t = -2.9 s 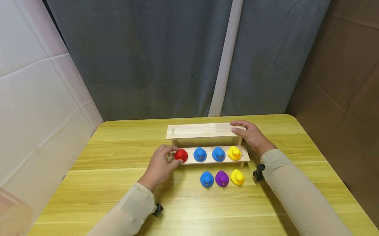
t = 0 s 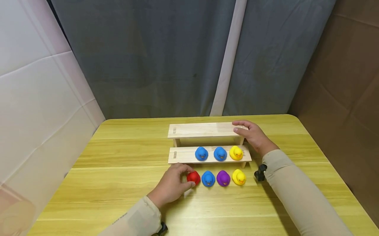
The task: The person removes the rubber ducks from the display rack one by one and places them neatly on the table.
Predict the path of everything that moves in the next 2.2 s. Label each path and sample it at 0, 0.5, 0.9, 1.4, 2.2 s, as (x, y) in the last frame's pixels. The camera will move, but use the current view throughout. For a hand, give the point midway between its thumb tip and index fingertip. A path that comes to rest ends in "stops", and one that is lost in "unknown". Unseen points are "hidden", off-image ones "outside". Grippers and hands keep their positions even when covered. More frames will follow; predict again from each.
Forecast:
left hand: (186, 178) (186, 179) (185, 177) (184, 162) (195, 152)

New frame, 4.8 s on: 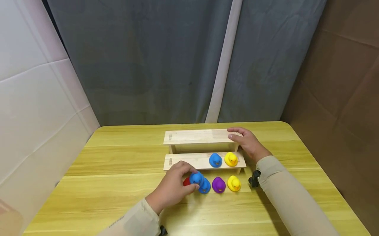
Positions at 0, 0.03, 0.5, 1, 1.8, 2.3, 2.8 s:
blue rubber duck: (197, 180) (197, 180) (197, 189) (197, 193) (197, 198) stops
left hand: (191, 180) (191, 180) (191, 189) (190, 193) (190, 200) stops

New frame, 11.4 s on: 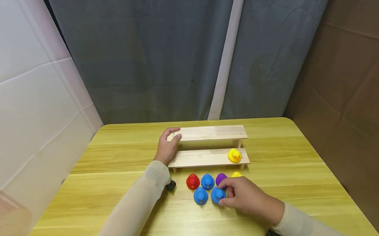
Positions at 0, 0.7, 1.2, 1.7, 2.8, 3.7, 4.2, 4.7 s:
yellow rubber duck: (235, 155) (235, 155) (235, 155) (235, 155) (235, 155) (234, 156) (233, 161) (232, 166)
right hand: (210, 197) (209, 199) (209, 200) (212, 184) (229, 155) (227, 156) (226, 161) (225, 166)

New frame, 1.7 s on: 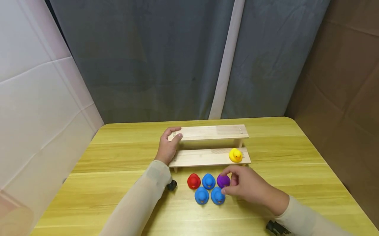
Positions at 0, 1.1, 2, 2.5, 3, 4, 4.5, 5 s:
yellow rubber duck: (236, 155) (236, 155) (235, 156) (234, 161) (233, 166) (236, 181) (237, 189) (236, 195)
right hand: (213, 184) (230, 155) (228, 156) (227, 161) (226, 166) (228, 181) (229, 190) (227, 197)

